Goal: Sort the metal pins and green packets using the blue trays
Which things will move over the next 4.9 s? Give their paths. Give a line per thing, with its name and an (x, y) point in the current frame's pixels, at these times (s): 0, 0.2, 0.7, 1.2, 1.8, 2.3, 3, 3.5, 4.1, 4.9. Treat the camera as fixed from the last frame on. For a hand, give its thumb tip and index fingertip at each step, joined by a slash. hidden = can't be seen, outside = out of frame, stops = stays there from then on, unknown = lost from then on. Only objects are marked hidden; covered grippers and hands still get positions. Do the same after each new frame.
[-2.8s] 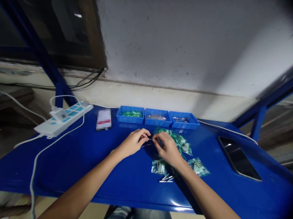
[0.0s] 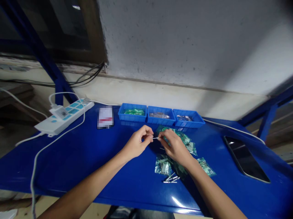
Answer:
metal pin: (155, 138) (156, 137) (155, 138) (156, 136) (158, 137) (193, 109) hidden hidden hidden hidden
green packet with pale parts: (163, 166) (163, 166) (163, 166) (163, 166) (163, 166) (163, 166) (158, 134) (161, 132) (150, 131) (160, 133)
left hand: (152, 136)/(152, 135) (154, 136)/(155, 134) (152, 136)/(151, 142) (153, 137)/(155, 132) (153, 136)/(155, 139) (167, 162)/(165, 147) (151, 136)/(152, 131) (149, 130)/(155, 134) (149, 134)/(150, 137) (151, 132)/(156, 133)
right hand: (161, 138)/(159, 139) (161, 137)/(159, 140) (160, 140)/(157, 140) (162, 139)/(161, 144) (161, 140)/(160, 142) (194, 115)/(192, 119) (160, 134)/(161, 136) (164, 138)/(162, 137) (159, 145)/(156, 141) (163, 132)/(164, 133)

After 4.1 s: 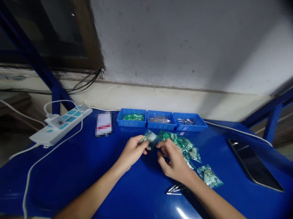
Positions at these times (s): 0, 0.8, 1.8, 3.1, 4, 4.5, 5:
green packet with pale parts: (150, 139) (161, 141) (160, 144) (157, 139) (126, 111) hidden hidden
left hand: (150, 141)/(151, 144) (152, 141)/(157, 141) (153, 143)/(156, 138) (152, 140)/(153, 138) (129, 113)/(127, 108) (164, 160)/(168, 148) (152, 149)/(152, 142)
right hand: (161, 154)/(157, 150) (164, 139)/(165, 140) (162, 144)/(160, 138) (162, 148)/(157, 143) (170, 138)/(165, 134) (169, 138)/(166, 136) (164, 142)/(161, 140)

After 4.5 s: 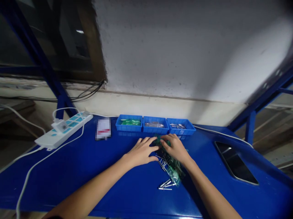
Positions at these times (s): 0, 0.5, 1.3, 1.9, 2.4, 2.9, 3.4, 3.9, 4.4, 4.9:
small clear packet: hidden (145, 147) (150, 144) (147, 141) (152, 142) (154, 142) (151, 143) (154, 143) (151, 143) (153, 145)
left hand: (156, 160)/(160, 149) (146, 151)/(146, 145) (151, 141)/(148, 143) (145, 140)/(146, 141) (146, 143)/(150, 144) (149, 145)/(152, 146) (147, 138)/(151, 144) (147, 144)/(151, 144) (147, 137)/(150, 144) (150, 147)/(153, 149)
right hand: (161, 140)/(159, 139) (156, 143)/(154, 142) (153, 145)/(153, 149) (153, 146)/(150, 143) (155, 144)/(154, 143) (158, 140)/(155, 146) (157, 147)/(152, 145) (159, 138)/(154, 147) (157, 146)/(154, 147) (154, 141)/(153, 146)

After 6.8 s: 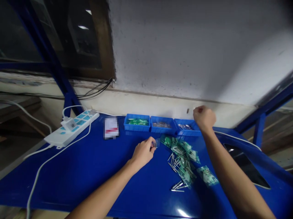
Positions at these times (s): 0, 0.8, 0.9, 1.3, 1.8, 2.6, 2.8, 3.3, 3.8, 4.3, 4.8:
small clear packet: (156, 143) (162, 139) (163, 139) (158, 142) (151, 147) (161, 137) (161, 138) (158, 141) (159, 138) (159, 138) (155, 138)
left hand: (154, 148)/(155, 144) (152, 138)/(155, 135) (150, 136)/(153, 135) (155, 143)/(158, 142) (157, 139)/(157, 144) (156, 140)/(160, 136) (152, 137)/(156, 137) (155, 136)/(156, 137) (157, 144)/(162, 144) (155, 137)/(156, 137) (154, 135)/(156, 140)
right hand: (194, 111)/(194, 111) (165, 134)/(164, 140) (165, 135)/(164, 139) unknown

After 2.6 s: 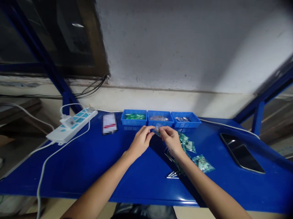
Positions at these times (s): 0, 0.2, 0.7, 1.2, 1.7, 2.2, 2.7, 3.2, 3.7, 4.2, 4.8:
small clear packet: (157, 130) (157, 131) (153, 134) (155, 131) (154, 130) (151, 131) (153, 133) (174, 106) hidden hidden hidden
metal pin: hidden hidden hidden hidden hidden hidden hidden hidden (160, 149) (154, 135) (153, 133)
left hand: (151, 133)/(155, 129) (148, 131)/(152, 130) (150, 129)/(152, 131) (153, 136)/(157, 136) (151, 130)/(151, 130) (150, 128)/(152, 133) (150, 131)/(150, 129) (177, 185)/(174, 172) (158, 150)/(160, 150) (152, 134)/(152, 134) (151, 133)/(153, 132)
right hand: (160, 128)/(159, 132) (160, 129)/(158, 130) (159, 136)/(152, 131) (159, 129)/(157, 135) (159, 134)/(154, 132) (158, 135)/(152, 131) (155, 133)/(155, 129) (176, 113)/(173, 109) (163, 131)/(160, 127) (157, 136)/(156, 138) (158, 135)/(156, 138)

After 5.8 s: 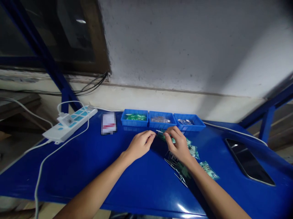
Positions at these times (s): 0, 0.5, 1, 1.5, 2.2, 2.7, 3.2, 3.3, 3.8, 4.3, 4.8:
metal pin: (160, 132) (165, 127) (157, 135) (156, 138) (203, 122) hidden hidden hidden hidden hidden hidden
metal pin: hidden hidden hidden hidden hidden (171, 158) (157, 139) (156, 139) (157, 135) (159, 136) (189, 121)
left hand: (154, 136)/(157, 135) (151, 140)/(157, 136) (152, 135)/(154, 130) (153, 135)/(153, 138) (173, 171)/(174, 166) (164, 157)/(167, 160) (154, 137)/(159, 133) (155, 137)/(159, 133) (155, 136)/(156, 138) (156, 136)/(156, 139) (165, 162)/(167, 161)
right hand: (167, 134)/(164, 137) (171, 129)/(169, 133) (162, 135)/(162, 140) (160, 138)/(158, 139) (205, 128)/(196, 130) (174, 128)/(174, 128) (158, 141)/(157, 140) (158, 141)/(157, 141) (161, 136)/(160, 139) (162, 136)/(161, 141) (189, 122)/(190, 121)

